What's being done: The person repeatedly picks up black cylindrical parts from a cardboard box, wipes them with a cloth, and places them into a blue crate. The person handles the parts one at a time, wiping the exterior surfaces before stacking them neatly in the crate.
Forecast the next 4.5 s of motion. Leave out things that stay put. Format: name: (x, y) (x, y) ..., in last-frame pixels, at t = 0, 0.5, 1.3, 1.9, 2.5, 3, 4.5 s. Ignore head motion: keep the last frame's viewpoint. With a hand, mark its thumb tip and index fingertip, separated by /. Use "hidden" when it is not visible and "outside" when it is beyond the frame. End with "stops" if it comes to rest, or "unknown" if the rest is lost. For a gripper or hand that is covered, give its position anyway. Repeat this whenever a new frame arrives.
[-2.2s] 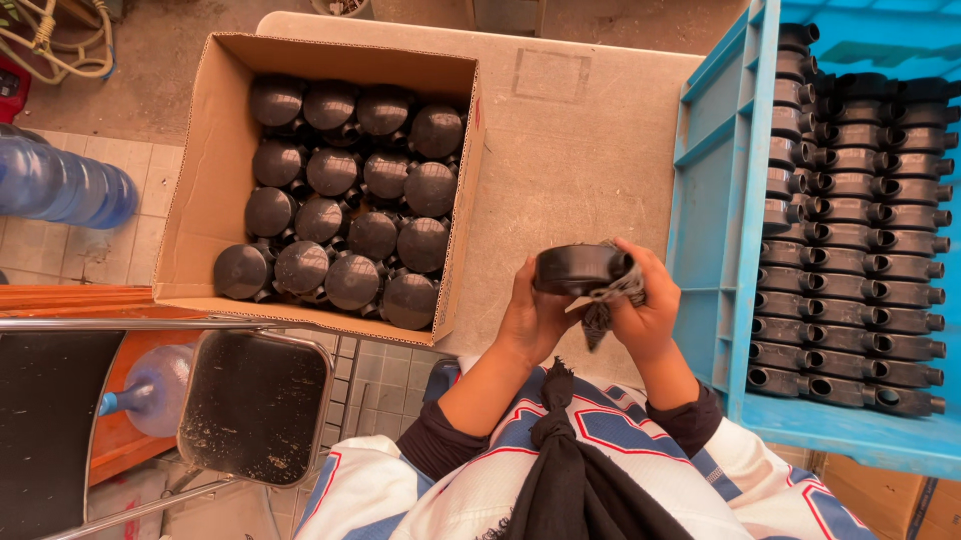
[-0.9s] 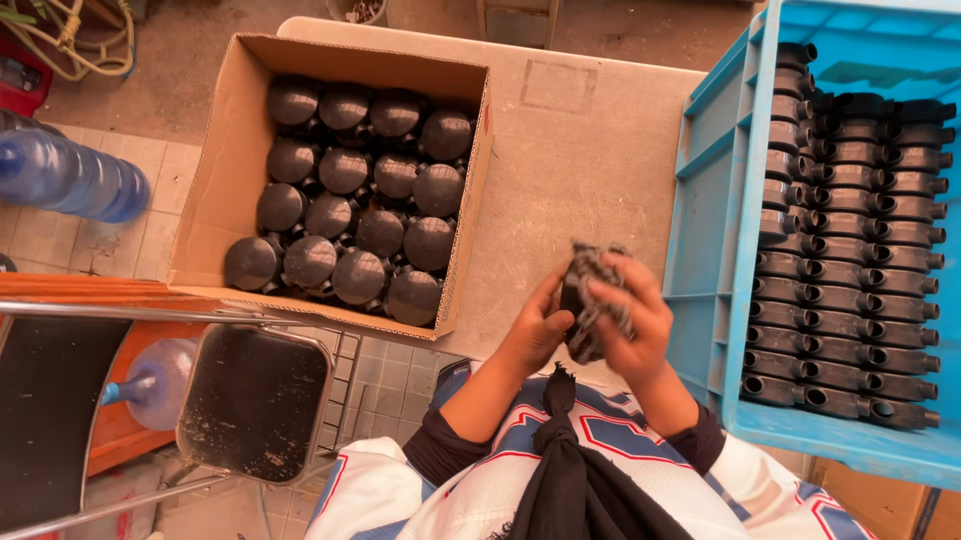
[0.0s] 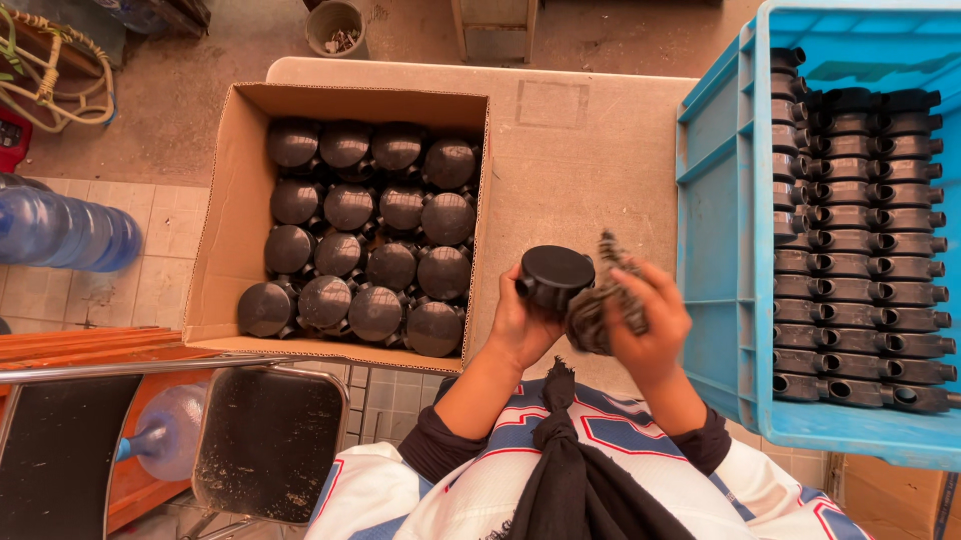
gray striped cloth: (607, 305) (602, 308) (612, 295) (636, 275) (581, 285) (603, 273) (607, 323)
black round plastic part: (554, 280) (557, 292) (565, 321) (558, 288) (574, 298) (580, 287) (547, 290)
left hand: (519, 265)/(566, 269) (527, 276)/(572, 280) (550, 286)/(584, 299) (530, 263)/(570, 283) (566, 273)/(608, 280) (565, 283)/(608, 282) (513, 279)/(543, 269)
right hand: (614, 298)/(616, 280) (601, 278)/(612, 271) (589, 297)/(593, 274) (643, 258)/(648, 237) (560, 309)/(575, 284) (607, 291)/(604, 264) (608, 310)/(614, 295)

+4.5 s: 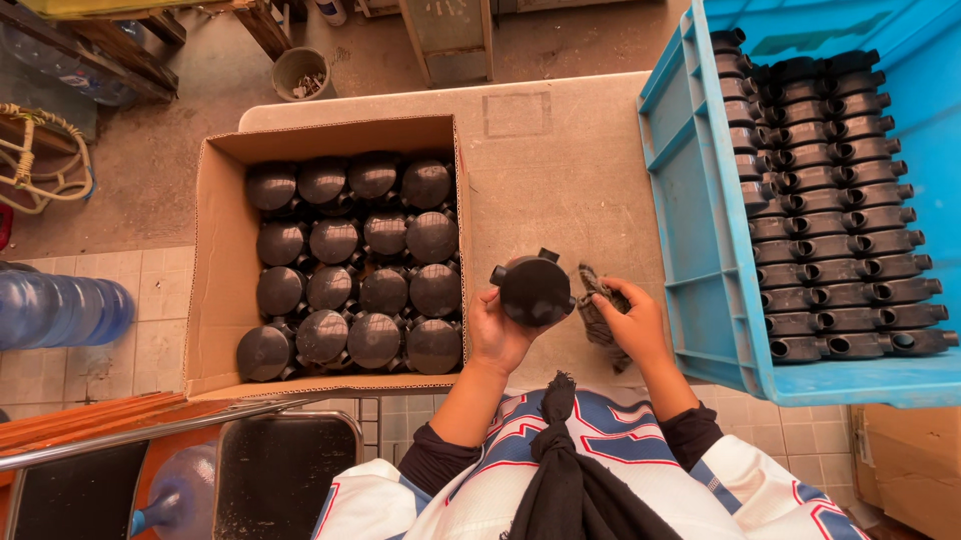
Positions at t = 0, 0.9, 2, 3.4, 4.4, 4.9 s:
gray striped cloth: (602, 316) (565, 304) stops
black round plastic part: (535, 291) (807, 244) (790, 207) hidden hidden hidden
black round plastic part: (431, 237) (431, 237) (431, 237) (431, 237) (413, 239) (399, 258)
left hand: (499, 285)/(527, 271) (748, 278)/(737, 234) (759, 274)/(746, 236) (420, 237)/(425, 227) (388, 217)/(399, 232) (367, 238)/(397, 212)
right hand: (598, 301)/(601, 286) (783, 285)/(804, 237) (763, 244)/(770, 219) (439, 248)/(441, 232) (408, 216)/(433, 207) (512, 222)/(512, 200)

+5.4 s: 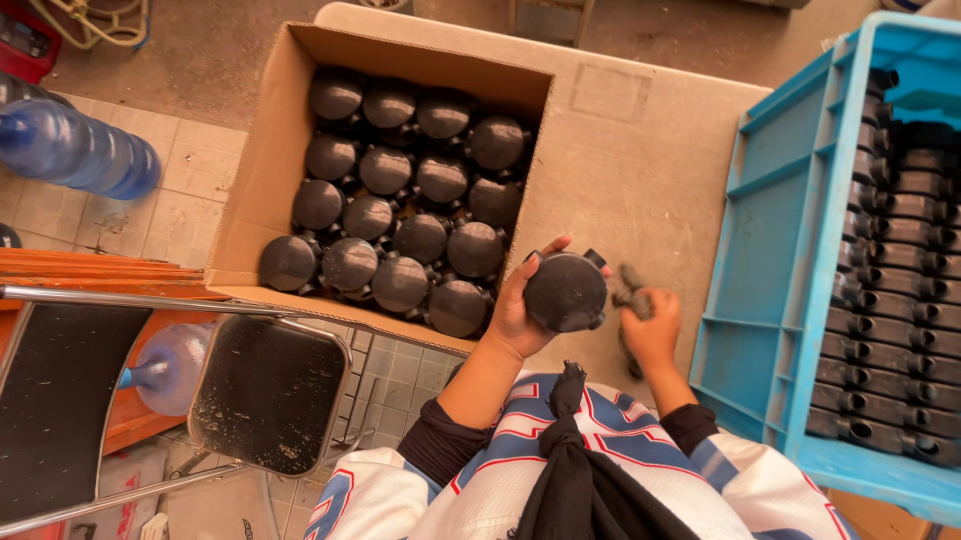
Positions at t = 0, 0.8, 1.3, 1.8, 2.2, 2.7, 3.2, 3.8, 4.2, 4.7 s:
gray striped cloth: (634, 312) (577, 280) (598, 289) (603, 266) (609, 304) (611, 296) (586, 283) (607, 289) (662, 300) (621, 273)
black round plastic part: (566, 293) (582, 298) (591, 300) (605, 301) (604, 295) (605, 262) (610, 271) (611, 286) (626, 283) (602, 253)
left hand: (538, 263)/(571, 242) (582, 268)/(612, 261) (561, 251)/(616, 254) (596, 266)/(620, 291) (622, 298)/(613, 267) (575, 253)/(598, 231) (594, 252)/(628, 240) (630, 325)/(631, 253) (642, 331)/(628, 257) (585, 253)/(589, 247)
right hand: (623, 309)/(638, 294) (578, 316)/(582, 278) (572, 343)/(577, 304) (605, 268)/(609, 270) (594, 335)/(603, 287) (604, 307)/(607, 292) (572, 329)/(575, 273) (599, 287)/(602, 277) (647, 241)/(636, 245) (596, 303)/(599, 285)

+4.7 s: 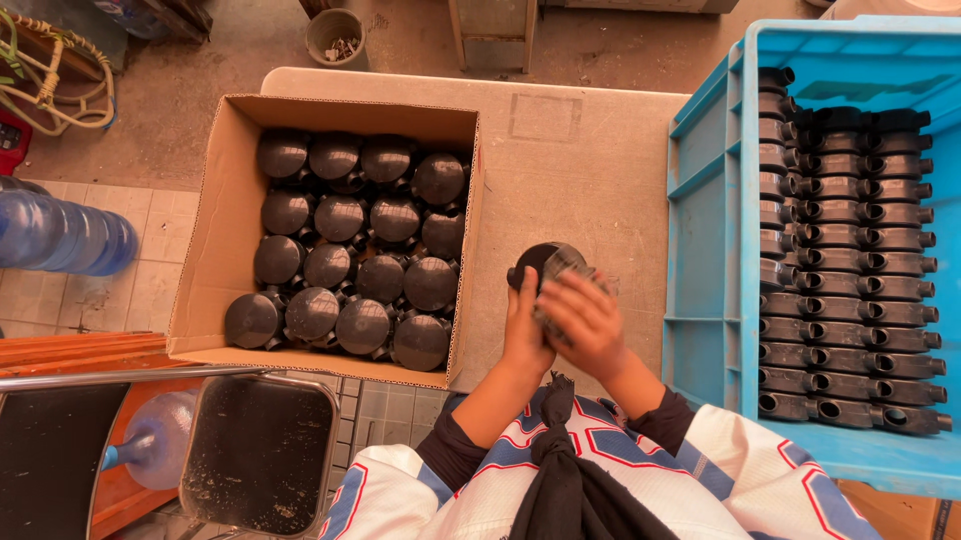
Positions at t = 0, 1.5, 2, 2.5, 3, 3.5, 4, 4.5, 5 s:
gray striped cloth: (568, 291) (574, 336) (572, 332) (613, 308) (599, 320) (586, 328) (575, 302) (596, 327) (594, 295)
black round plastic part: (547, 274) (557, 303) (547, 313) (557, 293) (550, 308) (526, 283) (553, 300) (571, 326) (550, 298)
left hand: (527, 277)/(535, 271) (517, 283)/(576, 288) (513, 289)/(560, 277) (530, 290)/(545, 268) (503, 284)/(544, 267) (485, 278)/(518, 270) (525, 285)/(555, 286) (573, 316)/(576, 307) (534, 289)/(540, 297)
right hand: (542, 325)/(539, 307) (554, 377)/(553, 353) (568, 344)/(570, 327) (542, 321)/(538, 299) (580, 285)/(575, 280) (571, 346)/(564, 334) (548, 317)/(562, 279) (588, 307)/(575, 296) (606, 297)/(591, 267)

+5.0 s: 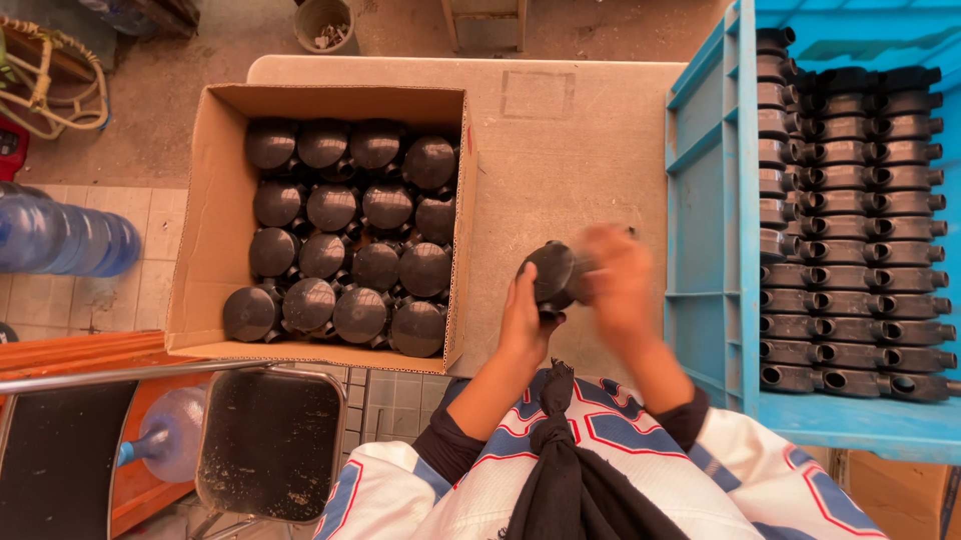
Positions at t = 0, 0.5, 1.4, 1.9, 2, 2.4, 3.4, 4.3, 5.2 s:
gray striped cloth: (593, 273) (605, 284) (563, 284) (599, 315) stops
black round plastic part: (550, 278) (540, 279) (557, 294) (555, 267) (560, 267) (606, 286) (880, 300) (767, 273) (774, 273)
left hand: (532, 269)/(539, 277) (524, 274)/(523, 287) (541, 288)/(556, 306) (533, 279)/(543, 284) (543, 281)/(544, 279) (582, 319)/(560, 281) (806, 310)/(827, 286) (776, 368)/(755, 312) (756, 369)/(758, 322)
right hand: (604, 274)/(589, 244) (645, 225)/(638, 227) (547, 312)/(546, 305) (599, 291)/(595, 288) (607, 294)/(600, 277) (626, 322)/(651, 276) (855, 335)/(879, 291) (759, 305)/(773, 276) (771, 314)/(798, 268)

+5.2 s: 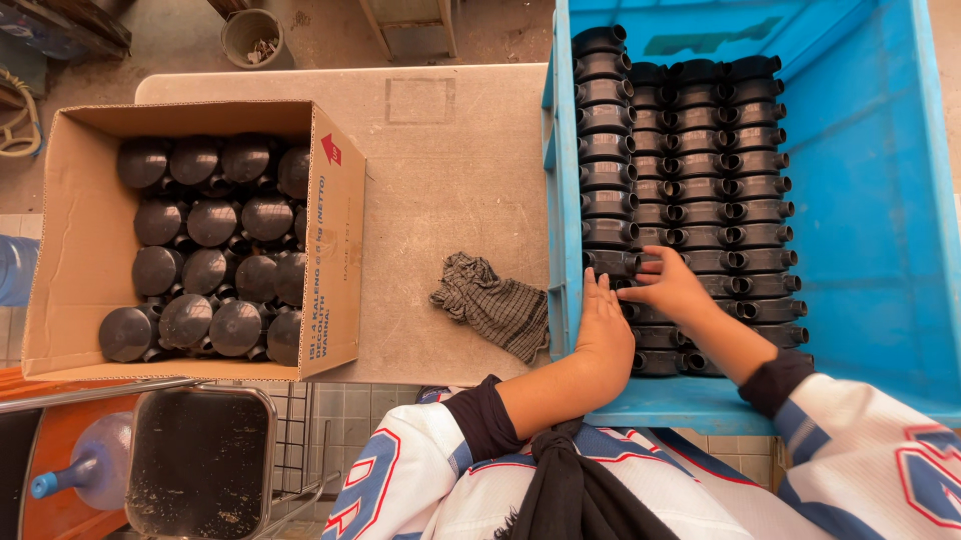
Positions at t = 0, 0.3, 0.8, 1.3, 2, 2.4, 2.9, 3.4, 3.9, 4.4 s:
gray striped cloth: (491, 305) (491, 305) (491, 305) (491, 305) (491, 305) (491, 305) (471, 293) (452, 246) (423, 250) (404, 270)
black round plastic part: (293, 279) (293, 279) (293, 279) (293, 279) (256, 265) (304, 289) (409, 299) (455, 305) (422, 291) (414, 302)
left hand: (615, 358)/(617, 312) (637, 356)/(630, 293) (410, 297)/(410, 279) (265, 251)/(290, 249) (211, 250)/(243, 244) (280, 259)/(313, 260) (386, 270)/(417, 283) (433, 271)/(466, 273) (409, 262)/(438, 259) (388, 278)/(422, 266)
right hand: (618, 304)/(649, 257) (653, 290)/(669, 266) (416, 277)/(416, 253) (243, 238)/(268, 241) (258, 220)/(282, 220) (409, 247)/(402, 247) (479, 309)/(481, 289) (455, 244)/(464, 247) (416, 259)/(437, 245) (382, 278)/(401, 278)

